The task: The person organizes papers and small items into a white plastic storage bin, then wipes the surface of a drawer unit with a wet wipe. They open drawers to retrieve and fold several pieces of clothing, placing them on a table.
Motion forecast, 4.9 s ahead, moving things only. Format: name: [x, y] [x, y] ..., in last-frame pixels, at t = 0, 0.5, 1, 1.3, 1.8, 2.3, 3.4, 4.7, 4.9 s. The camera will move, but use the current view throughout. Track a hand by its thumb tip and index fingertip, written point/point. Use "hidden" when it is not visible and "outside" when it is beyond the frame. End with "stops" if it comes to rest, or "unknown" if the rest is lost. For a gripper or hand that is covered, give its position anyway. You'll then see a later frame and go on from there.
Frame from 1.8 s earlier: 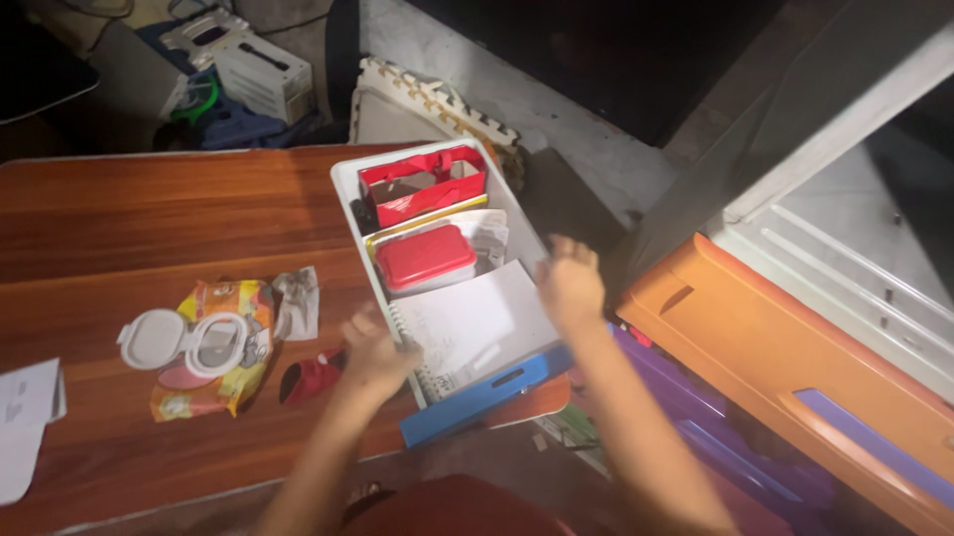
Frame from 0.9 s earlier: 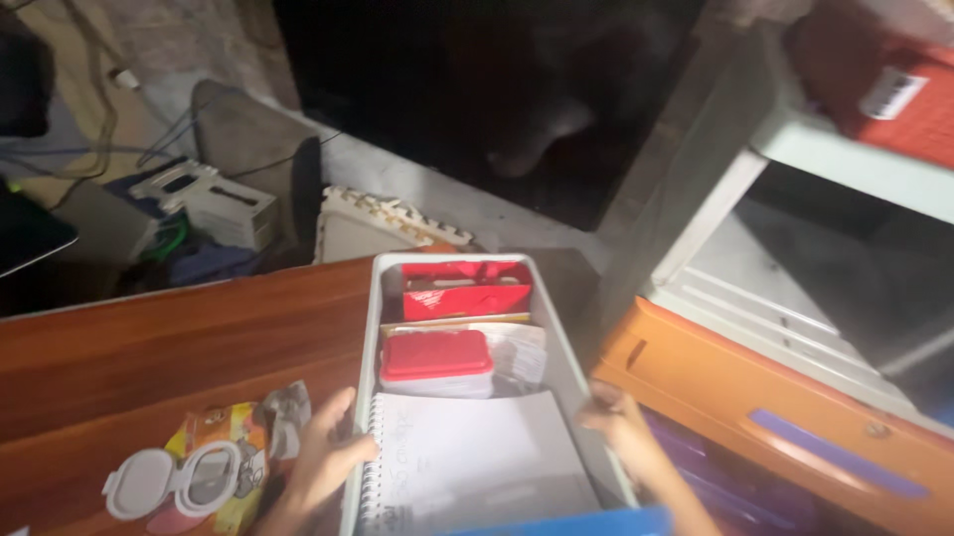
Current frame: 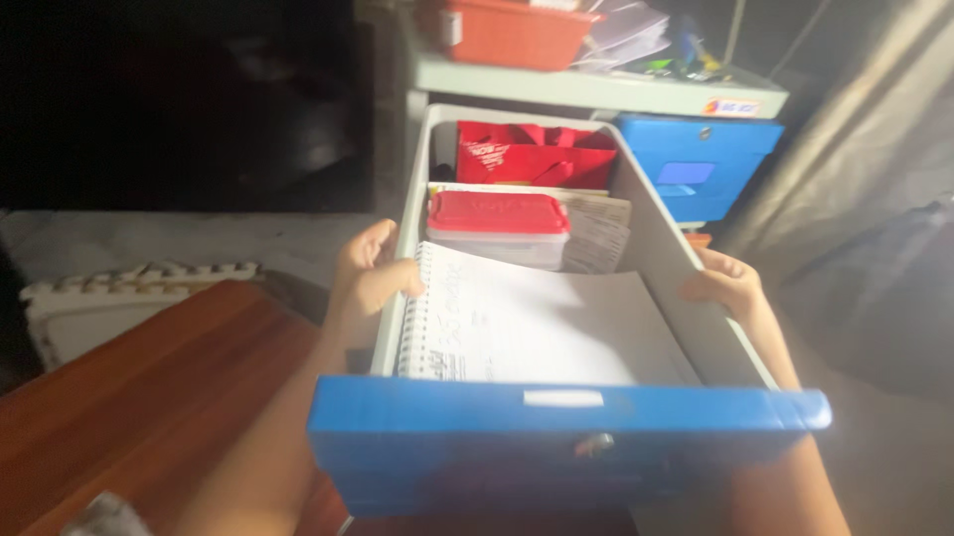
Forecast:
blue-fronted drawer with notebook and red box: [544, 320] [538, 254] [519, 195] [505, 199] [510, 159] [501, 152] [503, 160] stops
blue-fronted drawer with woven pouch: [698, 167] [698, 167] [698, 167] [698, 167] [698, 167] [698, 167] [734, 204] hidden hidden
white wet wipe: [107, 517] hidden hidden hidden hidden hidden hidden [154, 489] [318, 330]
left hand: [416, 278]/[422, 250] [457, 215]/[458, 198] [462, 117]/[453, 113] [443, 108]/[438, 106] [512, 162]/[524, 133] [528, 195]/[490, 133] [553, 239]/[543, 214] [171, 505]/[170, 501] [299, 357]/[301, 344]
right hand: [692, 289]/[672, 259] [654, 221]/[646, 208] [619, 121]/[614, 135] [638, 145]/[624, 133] [523, 164]/[538, 117] [628, 151]/[657, 125] [731, 242]/[723, 242] [299, 422]/[282, 413] [349, 380]/[323, 332]

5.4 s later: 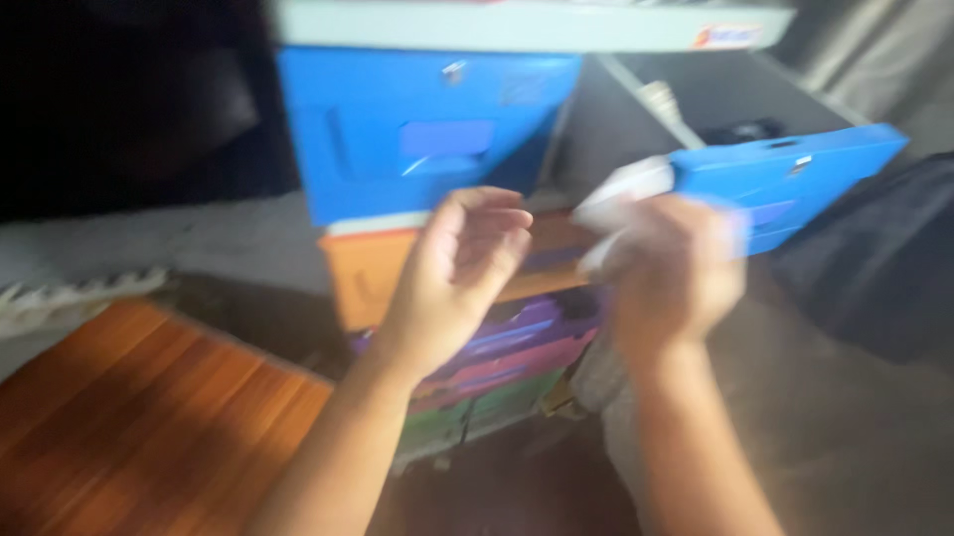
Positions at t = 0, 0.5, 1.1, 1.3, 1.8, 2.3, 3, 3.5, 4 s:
blue-fronted drawer with woven pouch: [745, 164] [794, 142] [733, 150] [735, 156] [733, 154] [731, 166] stops
white wet wipe: [623, 208] [797, 114] [903, 81] [926, 99] hidden hidden [726, 85] [485, 211] [259, 365]
left hand: [522, 240]/[514, 202] [705, 219]/[679, 164] [678, 214]/[656, 190] [681, 213]/[657, 191] [721, 201]/[679, 118] [713, 204]/[655, 134] [660, 211]/[645, 181] [466, 254]/[460, 216] [211, 405]/[204, 386]
right hand: [635, 231]/[642, 216] [778, 162]/[767, 141] [898, 145]/[887, 122] [937, 140]/[921, 128] [822, 84]/[807, 84] [896, 92]/[876, 75] [644, 164]/[653, 117] [542, 180]/[509, 178] [323, 324]/[292, 331]

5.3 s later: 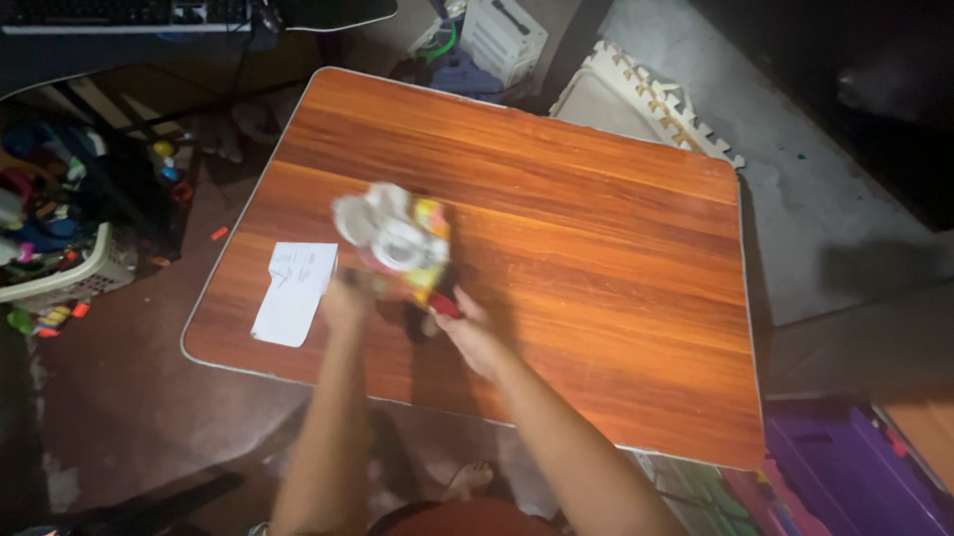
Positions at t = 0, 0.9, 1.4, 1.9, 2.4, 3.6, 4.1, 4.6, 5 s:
wide orange drawer: [921, 432] [921, 432] [921, 432] [921, 432] outside outside outside stops
left hand: [371, 275]/[360, 278] outside unknown
right hand: [438, 318]/[456, 287] outside unknown

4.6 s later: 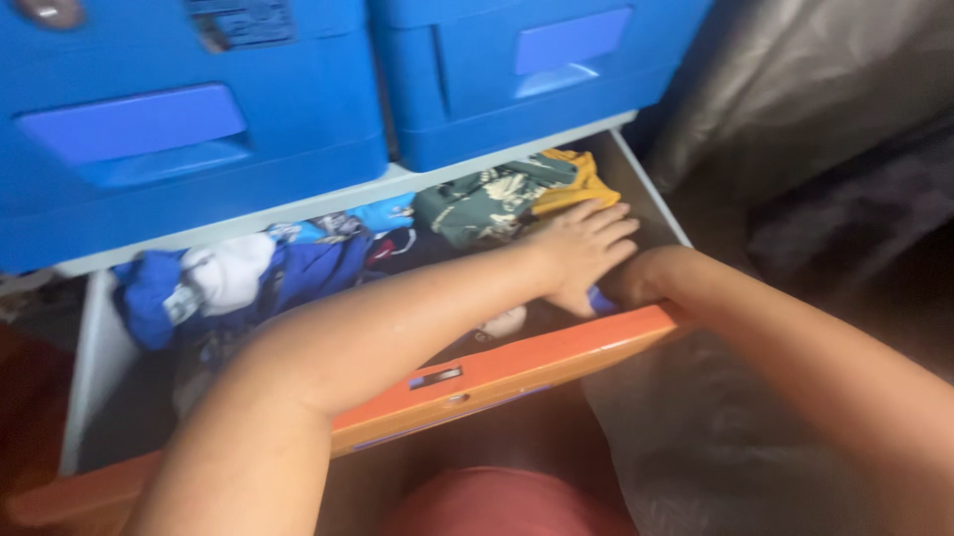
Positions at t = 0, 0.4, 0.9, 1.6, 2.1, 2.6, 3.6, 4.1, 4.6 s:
blue-fronted drawer with woven pouch: [544, 67] [544, 67] [544, 67] [544, 67] [544, 67] [559, 26] [664, 101] [634, 128] [634, 128]
pink device with white cord: hidden hidden hidden hidden [695, 262] [743, 172] [609, 71] [535, 15] [611, 35]
mustard yellow garment: [578, 186] [559, 185] [553, 170] [549, 177] [551, 172] [568, 232] stops
blue garment with white stitching: [601, 301] [601, 301] [579, 262] [590, 264] [614, 252] [653, 275] stops
left hand: [590, 315]/[628, 238] [553, 283]/[586, 234] [530, 259]/[564, 249] [505, 254]/[554, 253] [515, 251]/[561, 245] [620, 128]/[561, 79] [683, 258]/[672, 261] [734, 373]/[768, 223] [699, 116]/[716, 99]
right hand: [601, 288]/[599, 293] [588, 269]/[587, 286] [596, 308]/[585, 304] [585, 300]/[569, 286] [696, 267]/[687, 251] [800, 101]/[788, 97] outside outside [618, 90]/[623, 103]

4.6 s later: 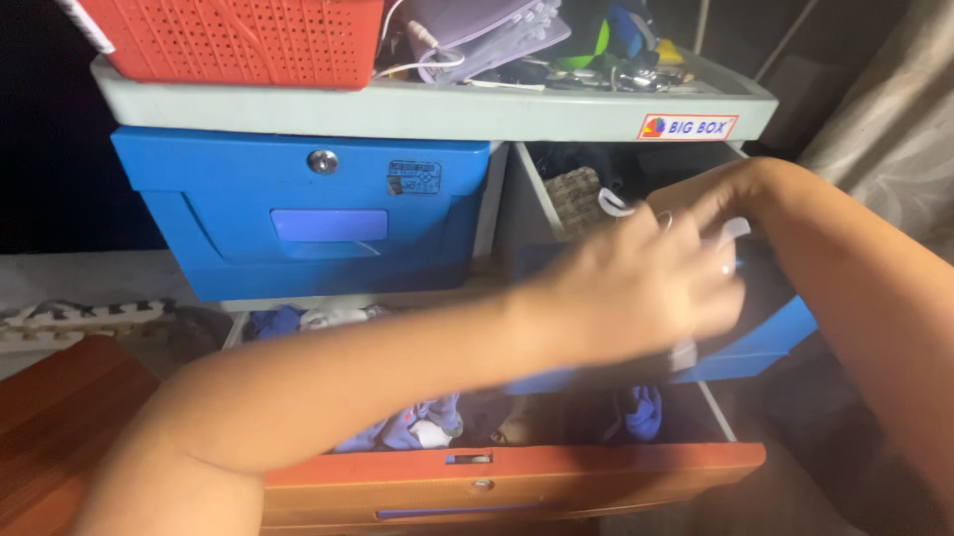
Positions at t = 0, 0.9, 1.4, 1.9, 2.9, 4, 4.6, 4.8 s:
blue-fronted drawer with woven pouch: [656, 290] [656, 290] [737, 249] [642, 200] [586, 215] stops
wide orange drawer: [477, 473] [477, 473] [477, 473] [477, 473] [452, 518] outside outside outside
white garment: [337, 317] [337, 317] [337, 317] [337, 317] [337, 317] [337, 317] [337, 317] [316, 411]
blue shirt with white label: [273, 323] [273, 323] [273, 323] [273, 323] [273, 323] [273, 323] [273, 323] [255, 461]
left hand: [691, 299]/[701, 291] [610, 226]/[609, 218] [670, 334]/[704, 211] [601, 225]/[633, 137] outside/[248, 531] outside outside/[192, 518] [203, 519]/[186, 454]
right hand: [651, 258]/[656, 266] [623, 227]/[615, 285] [699, 252]/[760, 171] [606, 208]/[654, 152] [452, 485]/[445, 457] [427, 521]/[447, 531] [345, 500]/[364, 480] [277, 534]/[276, 455]

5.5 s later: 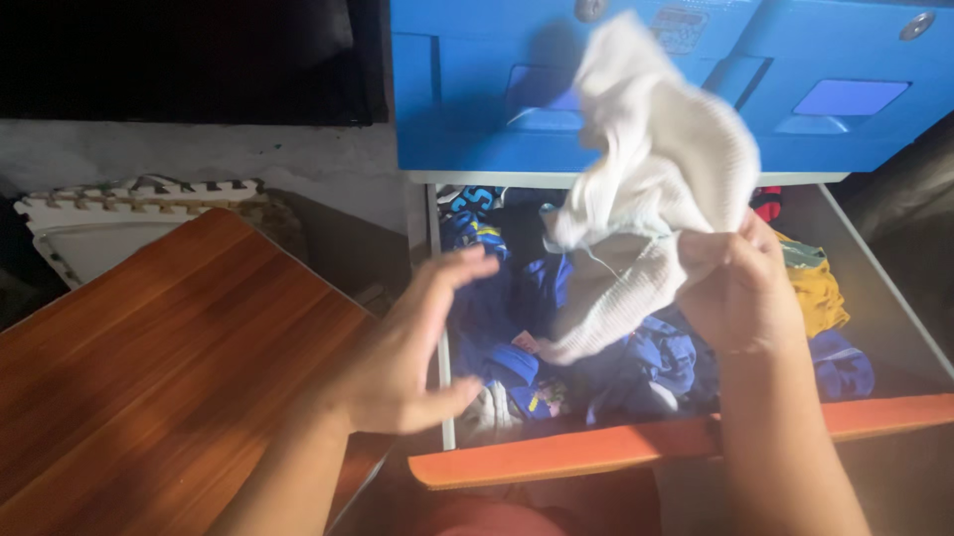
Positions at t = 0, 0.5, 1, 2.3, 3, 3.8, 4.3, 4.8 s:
white garment: [648, 194] [301, 254] [78, 429] [133, 426] [239, 396] [239, 439] stops
blue shirt with white label: [492, 305] [492, 305] [492, 305] [492, 305] [492, 305] [492, 305] [532, 268] hidden
left hand: [475, 387]/[487, 265] [249, 308]/[288, 238] outside [60, 457]/outside [180, 363]/[176, 346] [346, 345]/[339, 306] [499, 296]/[490, 209] unknown
right hand: [701, 227]/[676, 179] [335, 341]/[346, 268] [125, 383]/[134, 374] [242, 353]/[233, 348] [351, 363]/[355, 356] [479, 328]/[500, 252] [595, 230]/[584, 214] unknown

